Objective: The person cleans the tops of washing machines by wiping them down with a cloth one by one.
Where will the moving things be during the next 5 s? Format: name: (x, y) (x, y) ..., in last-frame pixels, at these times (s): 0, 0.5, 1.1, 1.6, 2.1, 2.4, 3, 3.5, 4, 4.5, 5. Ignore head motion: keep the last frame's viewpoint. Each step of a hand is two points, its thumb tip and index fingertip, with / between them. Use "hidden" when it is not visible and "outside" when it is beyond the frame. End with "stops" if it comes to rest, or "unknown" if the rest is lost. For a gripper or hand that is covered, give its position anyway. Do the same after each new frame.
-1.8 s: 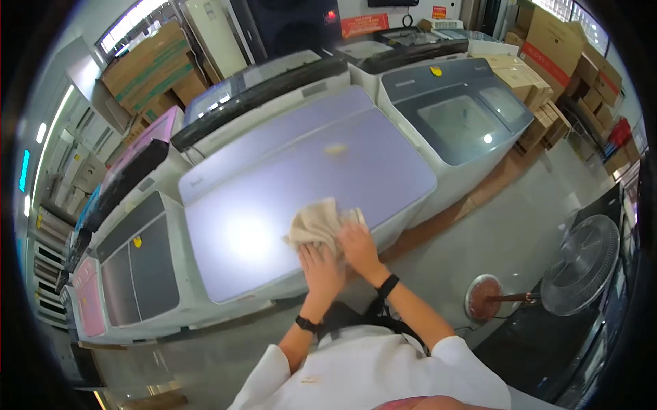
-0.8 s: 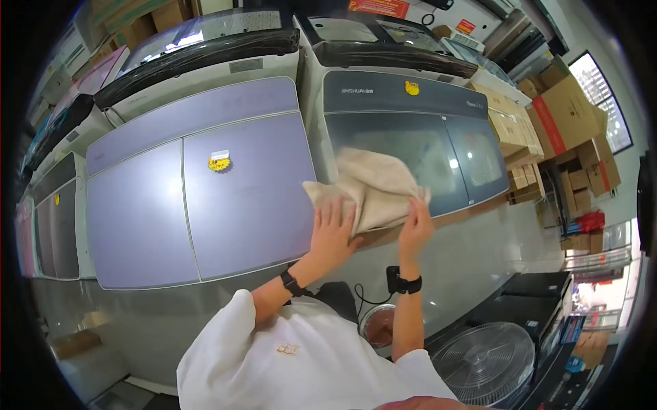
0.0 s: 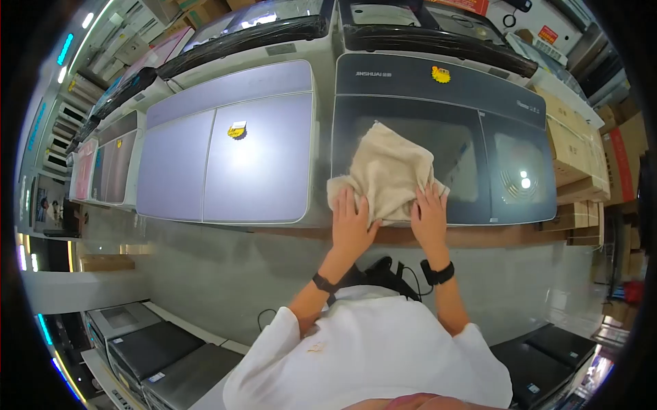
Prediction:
beige cloth: (388, 172) (398, 177) (389, 158) (385, 182) (380, 183) (386, 161) (414, 186) (436, 194) (478, 189) (520, 186) (520, 193)
left hand: (378, 220)/(363, 197) (380, 211)/(375, 182) (370, 170)/(366, 142) (365, 200)/(361, 169) (365, 204)/(357, 173) (369, 190)/(362, 158) (399, 226)/(410, 200) (422, 241)/(433, 212) (463, 228)/(474, 193) (513, 224)/(517, 190) (505, 232)/(510, 207)
right hand: (415, 203)/(418, 187) (423, 197)/(432, 182) (414, 178)/(423, 159) (413, 198)/(418, 177) (404, 205)/(408, 182) (408, 173)/(414, 150) (444, 204)/(448, 192) (462, 212)/(464, 203) (500, 214)/(502, 207) (536, 195)/(534, 189) (535, 218)/(538, 206)

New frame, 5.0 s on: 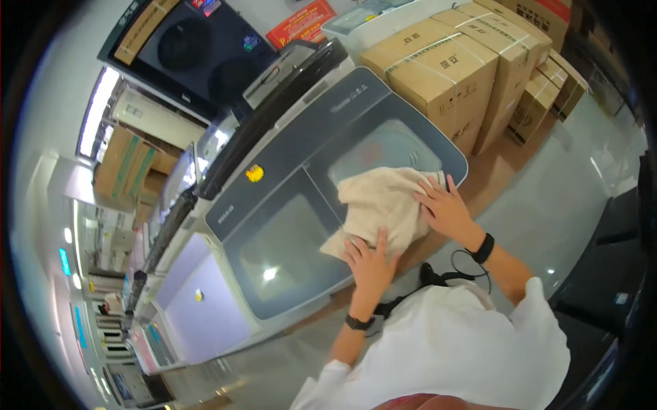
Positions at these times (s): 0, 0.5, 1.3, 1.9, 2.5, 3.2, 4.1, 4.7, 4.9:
beige cloth: (383, 205) (372, 213) (297, 285) (262, 295) (264, 297) (301, 279) (343, 252) (372, 226) (373, 213)
left hand: (398, 253)/(382, 228) (401, 256)/(381, 236) (299, 308)/(287, 300) (259, 308)/(247, 301) (262, 308)/(249, 303) (316, 287)/(298, 281) (353, 269)/(334, 263) (392, 252)/(371, 240) (406, 237)/(389, 220)
right hand: (427, 208)/(419, 194) (414, 219)/(405, 199) (330, 291)/(316, 275) (292, 311)/(275, 298) (298, 307)/(280, 299) (348, 283)/(333, 282) (387, 235)/(369, 231) (413, 210)/(396, 200) (402, 205)/(388, 192)

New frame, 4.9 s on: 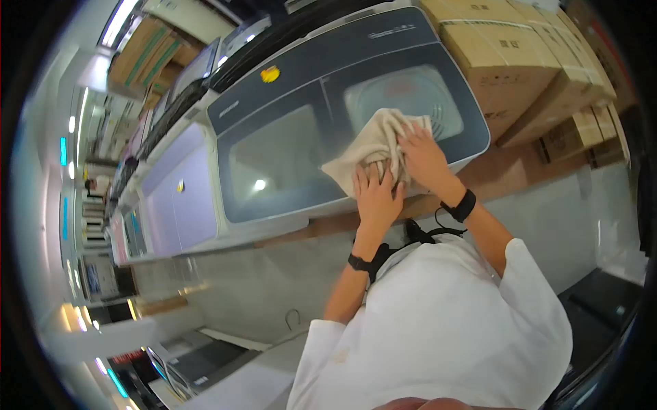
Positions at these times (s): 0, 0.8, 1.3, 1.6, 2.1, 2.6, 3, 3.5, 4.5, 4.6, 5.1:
beige cloth: (376, 147) (415, 151) (421, 149) (426, 134) (421, 141) (394, 113) (370, 84) (347, 79) (278, 111) (279, 113) (313, 158)
left hand: (401, 184)/(389, 160) (412, 199)/(408, 167) (408, 196)/(405, 166) (416, 173)/(411, 143) (400, 186)/(395, 157) (366, 112)/(356, 93) (340, 86)/(328, 75) (327, 89)/(312, 75) (261, 112)/(259, 104) (264, 112)/(260, 104) (301, 154)/(294, 136)
right hand: (409, 150)/(399, 132) (454, 164)/(449, 148) (461, 166)/(456, 148) (452, 132)/(449, 114) (460, 144)/(451, 125) (433, 99)/(417, 86) (388, 69)/(383, 55) (373, 76)/(364, 57) (280, 117)/(277, 101) (281, 119)/(277, 103) (327, 175)/(316, 156)

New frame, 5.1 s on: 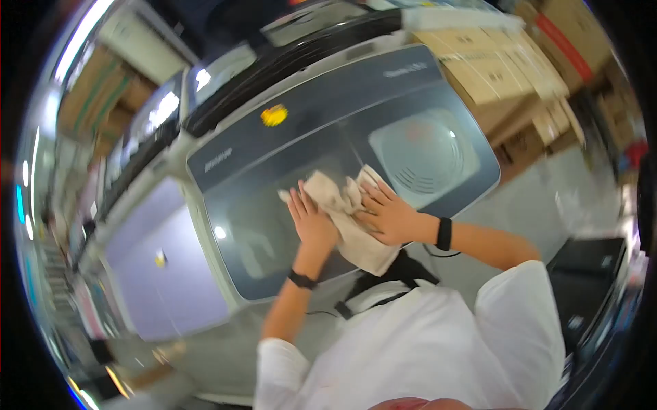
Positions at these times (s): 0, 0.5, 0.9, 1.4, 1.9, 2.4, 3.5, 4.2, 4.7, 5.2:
beige cloth: (347, 215) (446, 205) (489, 185) (552, 191) (584, 188) (601, 220) (601, 324) (598, 329) stops
left hand: (327, 211)/(313, 191) (442, 245)/(438, 216) (492, 224)/(486, 205) (539, 220)/(543, 204) (578, 203)/(575, 195) (594, 219)/(599, 213) (600, 319)/(603, 323) (597, 330)/(598, 338) (601, 324)/(600, 330) (598, 325)/(598, 332)
right hand: (372, 232)/(357, 213) (455, 217)/(456, 202) (491, 201)/(495, 185) (549, 204)/(557, 195) (579, 199)/(588, 194) (599, 230)/(603, 228) (599, 330)/(600, 333) (596, 336)/(594, 345) (590, 347)/(590, 348) (592, 342)/(592, 344)

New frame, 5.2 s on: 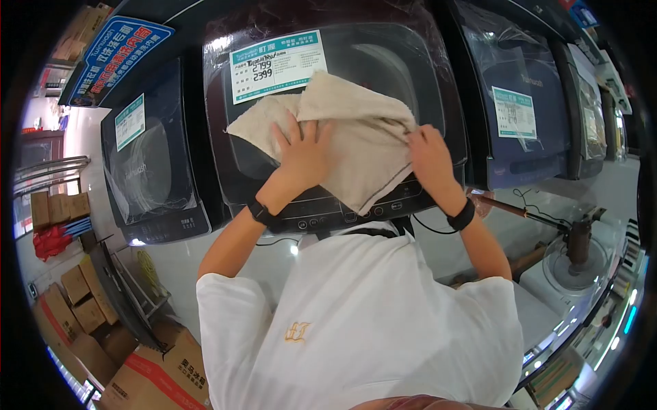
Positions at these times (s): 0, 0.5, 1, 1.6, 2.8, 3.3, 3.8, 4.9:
beige cloth: (344, 135) (355, 131) (372, 135) (374, 126) (369, 132) (365, 143) (328, 210) (153, 195)
left hand: (338, 155)/(327, 119) (352, 155)/(361, 121) (352, 158)/(344, 131) (346, 147)/(338, 116) (373, 167)/(361, 140) (364, 170)/(347, 147) (350, 231)/(330, 211) (162, 219)/(150, 209)
right hand: (413, 145)/(411, 139) (401, 158)/(398, 149) (413, 140)/(418, 129) (408, 161)/(411, 145) (389, 162)/(384, 143) (391, 163)/(385, 140) (344, 231)/(334, 215) (172, 195)/(170, 175)

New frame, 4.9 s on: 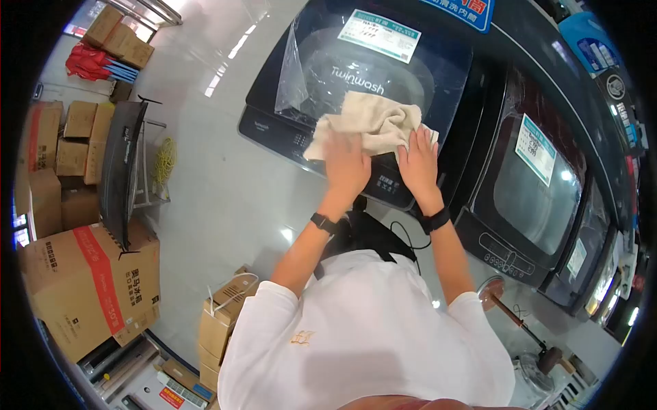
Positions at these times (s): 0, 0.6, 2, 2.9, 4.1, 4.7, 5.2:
beige cloth: (374, 125) (374, 114) (306, 194) (388, 372) outside outside outside
left hand: (362, 155)/(355, 133) (347, 127)/(349, 108) (288, 193)/(302, 181) (405, 357)/(412, 354) outside outside outside
right hand: (400, 147)/(413, 130) (393, 129)/(391, 112) (306, 217)/(307, 204) (364, 383)/(371, 381) outside outside outside

